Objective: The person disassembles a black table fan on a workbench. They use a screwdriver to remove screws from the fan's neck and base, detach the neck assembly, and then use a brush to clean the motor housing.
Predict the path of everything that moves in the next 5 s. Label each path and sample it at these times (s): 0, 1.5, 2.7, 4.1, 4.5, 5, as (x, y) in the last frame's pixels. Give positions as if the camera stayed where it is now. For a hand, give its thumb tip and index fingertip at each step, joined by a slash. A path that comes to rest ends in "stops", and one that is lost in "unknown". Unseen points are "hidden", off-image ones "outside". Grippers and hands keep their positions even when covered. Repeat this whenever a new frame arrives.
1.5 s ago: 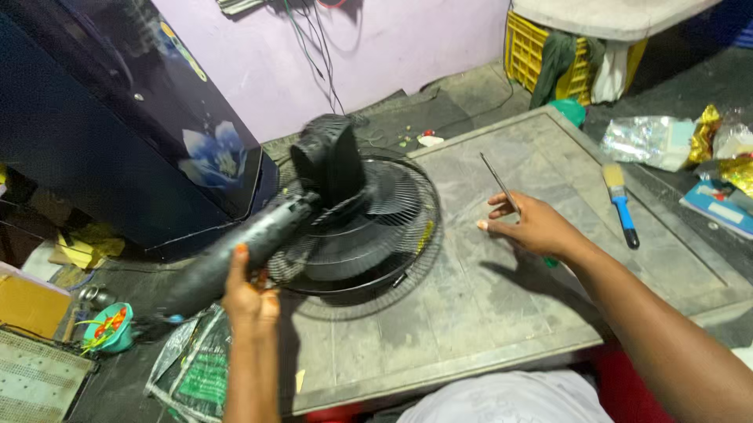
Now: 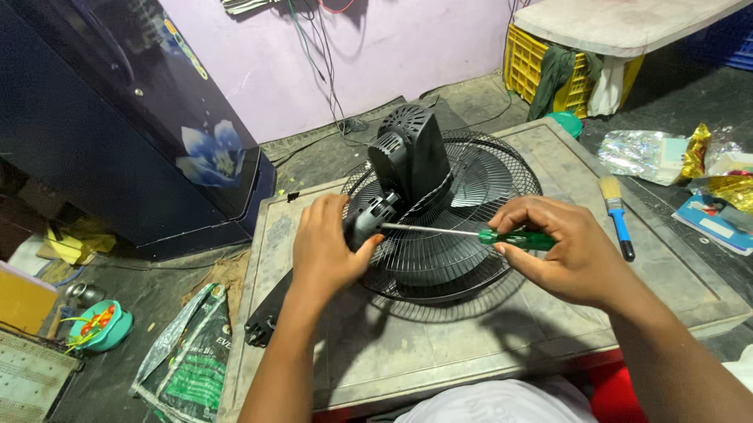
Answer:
black table fan: (412, 217) (413, 206) (405, 192) (385, 208) (401, 212) (395, 162)
green-handled screwdriver: (485, 235) hidden hidden hidden (402, 211) hidden
left hand: (376, 238)/(345, 204) (380, 245)/(361, 211) (379, 251)/(357, 211) (389, 253)/(359, 215) (392, 247)/(361, 218) (395, 248)/(359, 215)
right hand: (498, 250)/(503, 231) (381, 263)/(382, 242) (395, 215)/(393, 247) (398, 189)/(402, 219) (443, 163)/(453, 208) (374, 187)/(395, 221)

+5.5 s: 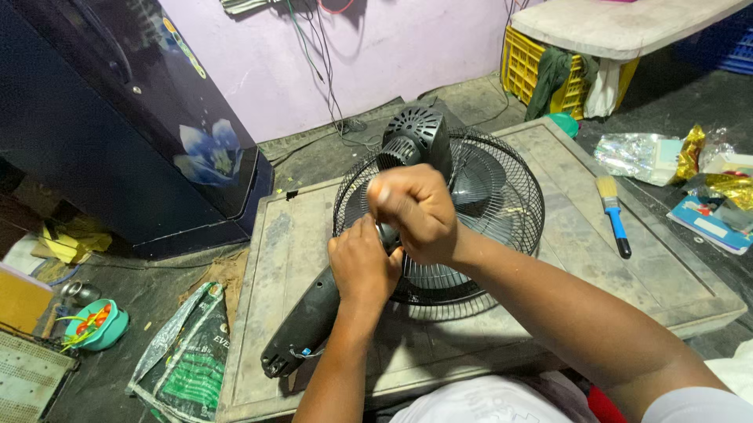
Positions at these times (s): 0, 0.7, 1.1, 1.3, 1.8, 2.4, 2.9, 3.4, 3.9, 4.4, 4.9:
black table fan: (406, 159) (403, 157) (383, 215) (373, 193) (393, 179) (401, 171) (408, 186) (402, 193) (395, 193) (408, 221) (439, 229)
green-handled screwdriver: hidden hidden (394, 203) (390, 210) (379, 225) hidden hidden hidden hidden (463, 242) (575, 308)
left hand: (402, 251)/(371, 220) (399, 249)/(371, 225) (401, 250)/(367, 216) (402, 250)/(371, 223) (393, 251)/(368, 218) (384, 252)/(366, 214) (396, 236)/(375, 211) (384, 242)/(376, 215) (390, 254)/(365, 210) (375, 357)/(367, 326) (486, 360)/(473, 321)
right hand: (377, 190)/(393, 222) (396, 226)/(419, 219) (399, 169)/(398, 196) (360, 208)/(389, 200) (421, 250)/(408, 235) (414, 247)/(426, 225) (412, 263)/(408, 245) (415, 254)/(422, 248) (411, 251)/(419, 240) (520, 268)/(466, 240) (627, 339)/(567, 303)

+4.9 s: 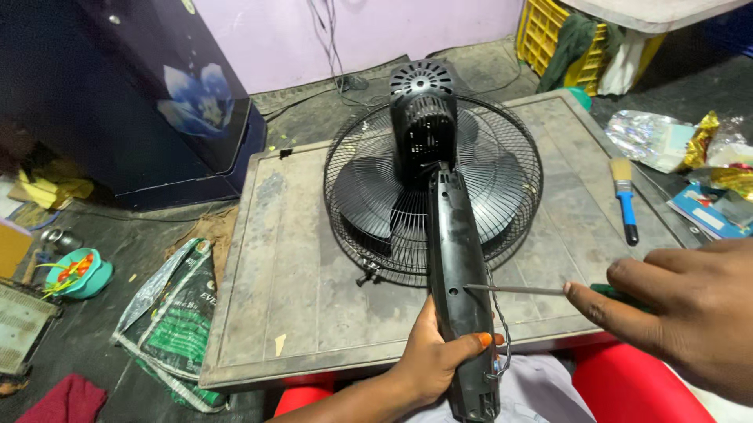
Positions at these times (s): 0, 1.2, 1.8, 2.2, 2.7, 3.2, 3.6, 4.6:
green-handled screwdriver: (579, 291) (515, 294) (506, 296) (487, 295) (482, 297) (505, 273) (495, 300) (513, 294)
left hand: (481, 339)/(470, 297) (485, 340)/(474, 303) (484, 342)/(470, 302) (484, 340)/(471, 298) (481, 338)/(425, 266) stops
right hand: (631, 327)/(572, 286) (594, 328)/(550, 285) (564, 336)/(568, 305) (575, 325)/(558, 297) (556, 335)/(542, 300) (488, 289)/(516, 249) (527, 330)/(534, 283) (554, 313)/(543, 278)

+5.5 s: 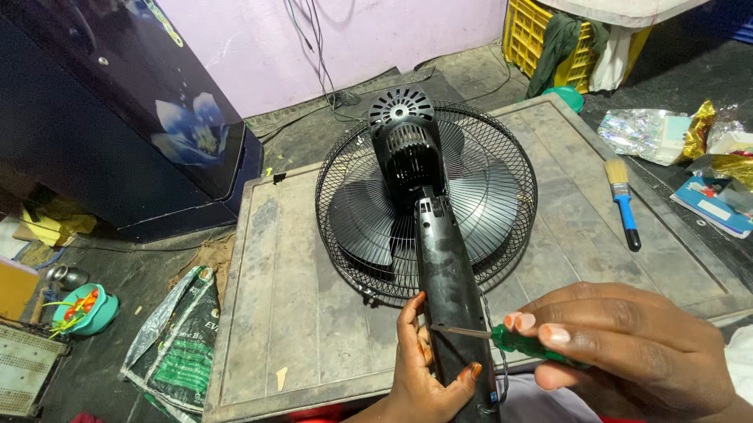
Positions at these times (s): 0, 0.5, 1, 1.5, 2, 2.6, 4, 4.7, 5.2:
green-handled screwdriver: (506, 338) (502, 336) (491, 341) (578, 352) (485, 338) (466, 342) (453, 362) (441, 375) (444, 357)
left hand: (475, 366)/(418, 295) (476, 365)/(418, 294) (472, 366)/(418, 293) (472, 373)/(418, 300) (472, 373)/(418, 300) (480, 372)/(418, 298) (487, 381)/(459, 313) (489, 373)/(456, 312) (484, 373)/(456, 317)
right hand: (535, 378)/(538, 327) (516, 367)/(524, 317) (531, 374)/(506, 337) (693, 379)/(664, 364) (531, 391)/(510, 350) (508, 405)/(498, 377) (519, 386)/(523, 401) outside (505, 382)/(501, 408)

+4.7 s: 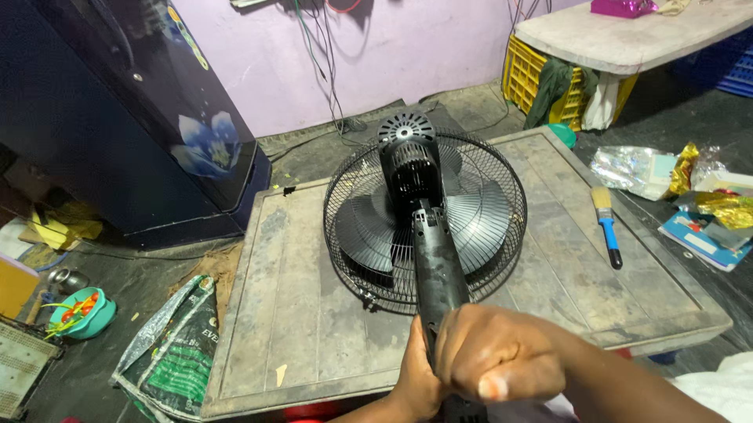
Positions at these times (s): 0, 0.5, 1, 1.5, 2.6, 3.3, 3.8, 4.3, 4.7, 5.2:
green-handled screwdriver: (434, 331) (437, 322) (548, 311) (501, 306) (496, 318) (494, 313) (497, 308) (501, 314) (514, 341) (533, 384)
left hand: (475, 362)/(447, 310) (470, 359)/(447, 314) (461, 361)/(450, 307) (459, 363)/(451, 307) (457, 365)/(450, 311) (455, 357)/(447, 305) (452, 356)/(447, 308) (455, 355)/(448, 308) (462, 343)/(455, 299) (465, 309)/(456, 277)
right hand: (489, 386)/(509, 383) (486, 337)/(483, 368) (693, 292)/(661, 338) (576, 265)/(567, 308) (573, 333)/(579, 365) (569, 303)/(549, 341) (588, 299)/(579, 333) (591, 296)/(567, 332) (720, 336)/(675, 378) (701, 360)/(662, 406)

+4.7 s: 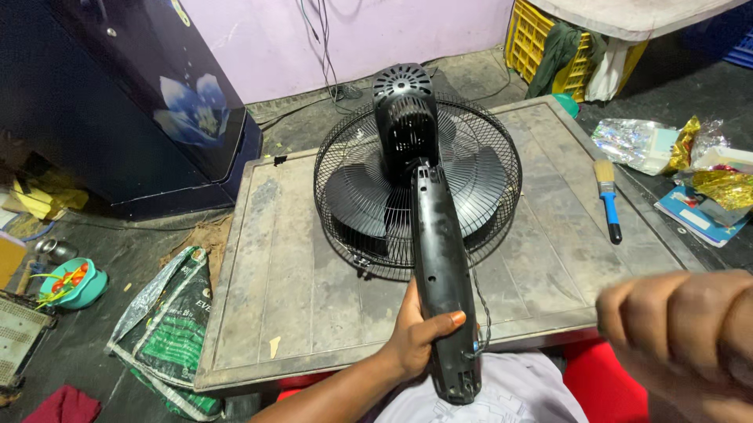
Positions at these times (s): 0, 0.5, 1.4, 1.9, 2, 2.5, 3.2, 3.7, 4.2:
black table fan: (426, 195) (425, 184) stops
green-handled screwdriver: (514, 317) (533, 361) (516, 371) (505, 375) (509, 366) (520, 372) (527, 370) (594, 335) (538, 351)
left hand: (458, 318)/(451, 273) (461, 283)/(453, 251) (458, 299)/(454, 259) (439, 292)/(477, 293) (441, 290)/(478, 291) (443, 283)/(478, 287) (434, 277)/(471, 280) (400, 279)/(456, 264) (408, 290)/(459, 279)
right hand: (741, 314)/(683, 356) (720, 338)/(667, 384) (640, 361)/(619, 400) (689, 379)/(623, 389) (658, 342)/(619, 370) (696, 407)/(646, 399) (697, 387)/(650, 403) outside/(734, 349) (746, 357)/(682, 365)

